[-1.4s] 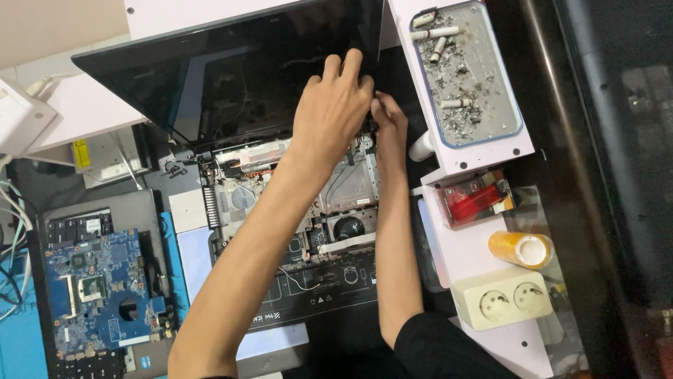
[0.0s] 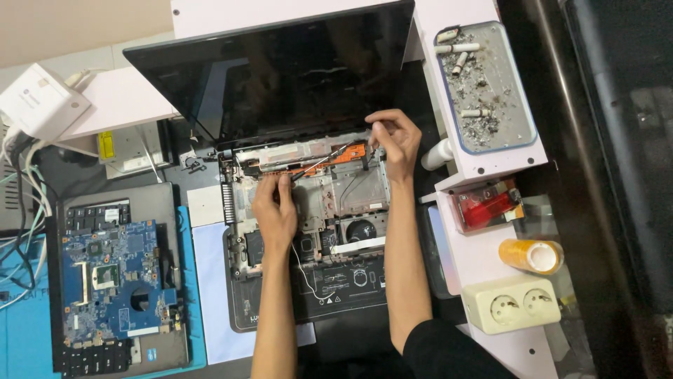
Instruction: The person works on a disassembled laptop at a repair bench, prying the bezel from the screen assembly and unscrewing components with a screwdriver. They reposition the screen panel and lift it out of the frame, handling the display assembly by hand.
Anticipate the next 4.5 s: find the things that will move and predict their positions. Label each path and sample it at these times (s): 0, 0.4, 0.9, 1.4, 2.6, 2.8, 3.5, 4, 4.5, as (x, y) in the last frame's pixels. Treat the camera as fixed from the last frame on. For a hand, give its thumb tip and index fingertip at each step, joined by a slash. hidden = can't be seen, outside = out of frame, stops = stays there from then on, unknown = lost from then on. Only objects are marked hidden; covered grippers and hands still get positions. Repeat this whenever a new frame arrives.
black Acer laptop screen assembly: (279, 76) (279, 76) (279, 76) (279, 76) (296, 76) (295, 76) (286, 77) (284, 73) (289, 108)
black-handled screwdriver: (307, 171) (302, 173) (301, 175) (299, 174) (190, 237) (193, 236) hidden hidden hidden
left hand: (283, 176)/(284, 185) (281, 179)/(281, 191) (283, 180)/(285, 188) (279, 181)/(281, 186) (196, 255)/(189, 263) (199, 256)/(192, 262) (185, 166)/(173, 147) (208, 139)/(199, 131) (203, 136)/(192, 128)
right hand: (376, 126)/(371, 120) (351, 142)/(347, 138) (338, 159)/(332, 151) (343, 156)/(332, 133) (390, 112)/(388, 104) (389, 112)/(388, 105) (388, 112)/(388, 107) (390, 109)/(391, 101) (396, 108)/(397, 112)

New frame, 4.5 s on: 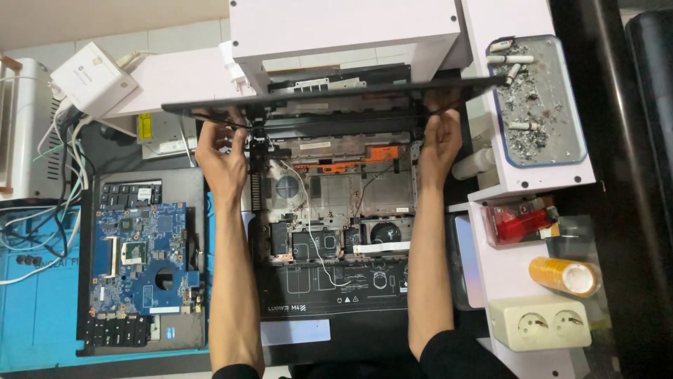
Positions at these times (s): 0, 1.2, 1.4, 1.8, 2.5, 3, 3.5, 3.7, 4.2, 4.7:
black Acer laptop screen assembly: (331, 108) (318, 117) (285, 96) (264, 111) (330, 247) (342, 263) (334, 224) (339, 219) (339, 216) (340, 213)
left hand: (243, 130)/(234, 121) (214, 171)/(206, 175) (191, 177)/(184, 186) (153, 210)/(154, 206) (231, 290)/(233, 279) (245, 293)/(247, 283) (239, 251)/(236, 240) (244, 248)/(240, 238) (252, 242)/(244, 233) (257, 232)/(248, 225)
right hand: (434, 116)/(434, 120) (434, 118)/(430, 123) (441, 113)/(435, 109) (441, 152)/(437, 144) (433, 290)/(428, 265) (444, 296)/(439, 282) (426, 269)/(427, 247) (429, 261)/(434, 240) (418, 258)/(438, 234) (412, 249)/(442, 220)

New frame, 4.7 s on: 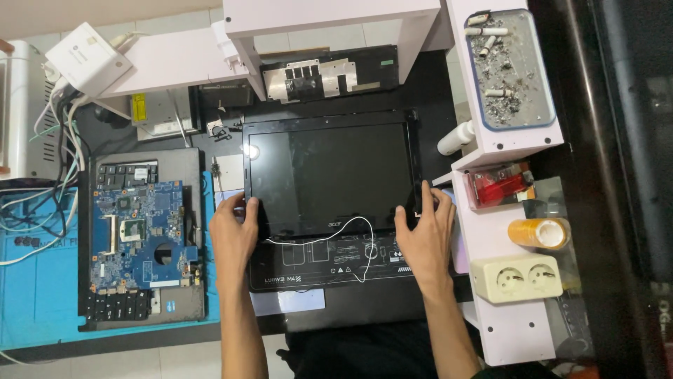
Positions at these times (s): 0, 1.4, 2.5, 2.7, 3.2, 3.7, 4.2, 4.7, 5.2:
black Acer laptop screen assembly: (330, 177) (329, 175) (170, 245) (112, 266) (90, 264) (85, 261) (72, 261) (302, 195) (330, 159)
laptop bottom chassis with orange latch: (330, 115) (329, 117) (234, 294) (188, 286) (166, 262) (164, 262) (146, 251) (129, 241) (129, 241)
left hand: (253, 200)/(243, 195) (264, 189)/(245, 185) (129, 332)/(114, 325) (101, 364)/(88, 362) (108, 351)/(96, 354) (105, 352)/(84, 360) (67, 373)/(35, 375) (230, 226)/(208, 213) (266, 178)/(245, 168)
right hand: (399, 211)/(426, 183) (397, 177)/(423, 153) (239, 192)/(247, 153) (151, 193)/(144, 158) (96, 186)/(85, 163) (84, 194)/(73, 164) (123, 187)/(120, 141) (377, 184)/(401, 159) (395, 162)/(420, 140)

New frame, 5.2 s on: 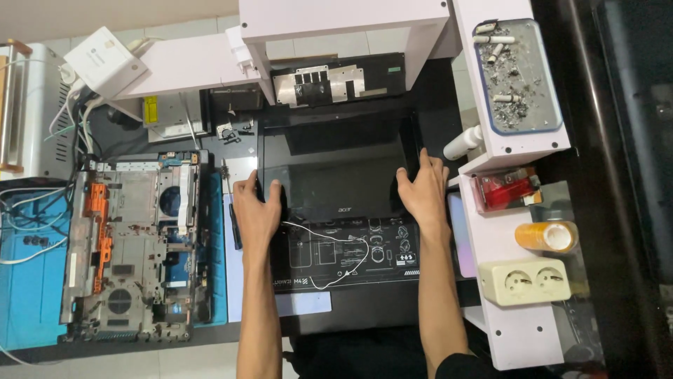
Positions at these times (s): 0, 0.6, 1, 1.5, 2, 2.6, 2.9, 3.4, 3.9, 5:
black-handled screwdriver: (230, 205) (230, 205) (230, 205) (230, 205) (230, 205) (230, 205) (230, 205) (233, 202) (247, 188) (256, 194)
left hand: (275, 184)/(253, 173) (279, 177)/(259, 166) (284, 182)/(258, 167) (287, 182)/(261, 168) (355, 204)/(348, 187) (353, 203)/(345, 191) (298, 211)/(293, 206) (241, 220)/(233, 222) (261, 202)/(248, 209) (262, 212)/(254, 208)
right hand: (402, 170)/(426, 149) (394, 169)/(416, 141) (352, 216)/(356, 189) (356, 213)/(357, 193) (361, 214)/(359, 191) (356, 214)/(354, 191) (353, 213)/(353, 192) (297, 224)/(296, 194) (286, 220)/(281, 203) (287, 223)/(282, 208)

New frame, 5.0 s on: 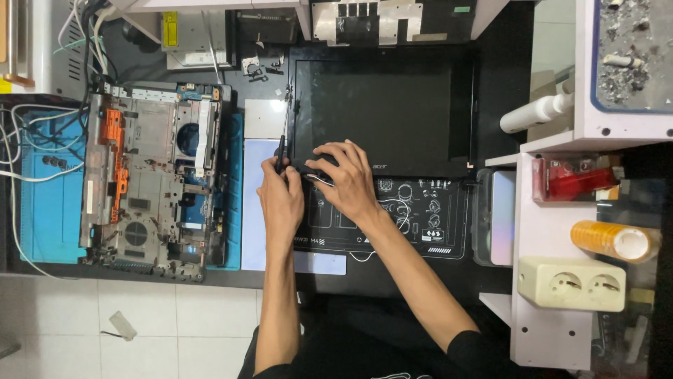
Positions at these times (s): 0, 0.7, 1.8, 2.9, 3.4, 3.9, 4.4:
black-handled screwdriver: (283, 142) (276, 144) (263, 150) (268, 172) stops
left hand: (289, 166)/(280, 160) (288, 169)/(279, 161) (276, 175)/(273, 172) (273, 187)/(258, 178) (361, 178)/(352, 148) (372, 180)/(371, 148) (373, 178)/(372, 151)
right hand: (314, 181)/(310, 164) (312, 181)/(309, 162) (440, 191)/(444, 188) (379, 180)/(381, 154) (372, 177)/(379, 151) (377, 176)/(378, 153) (379, 182)/(378, 154)

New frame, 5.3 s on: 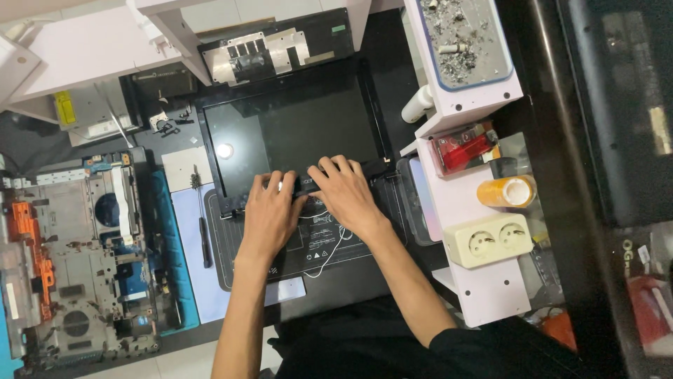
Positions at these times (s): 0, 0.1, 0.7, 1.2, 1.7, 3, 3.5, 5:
left hand: (303, 199)/(292, 176) (301, 199)/(293, 176) (333, 195)/(315, 172) (375, 187)/(364, 164) (384, 187)/(366, 166) (382, 187)/(366, 165) stops
right hand: (315, 193)/(311, 170) (315, 196)/(311, 174) (383, 189)/(399, 164) (396, 189)/(394, 174) (399, 189)/(400, 178) (393, 190)/(395, 181) (392, 191)/(395, 183) (395, 184)/(378, 192)

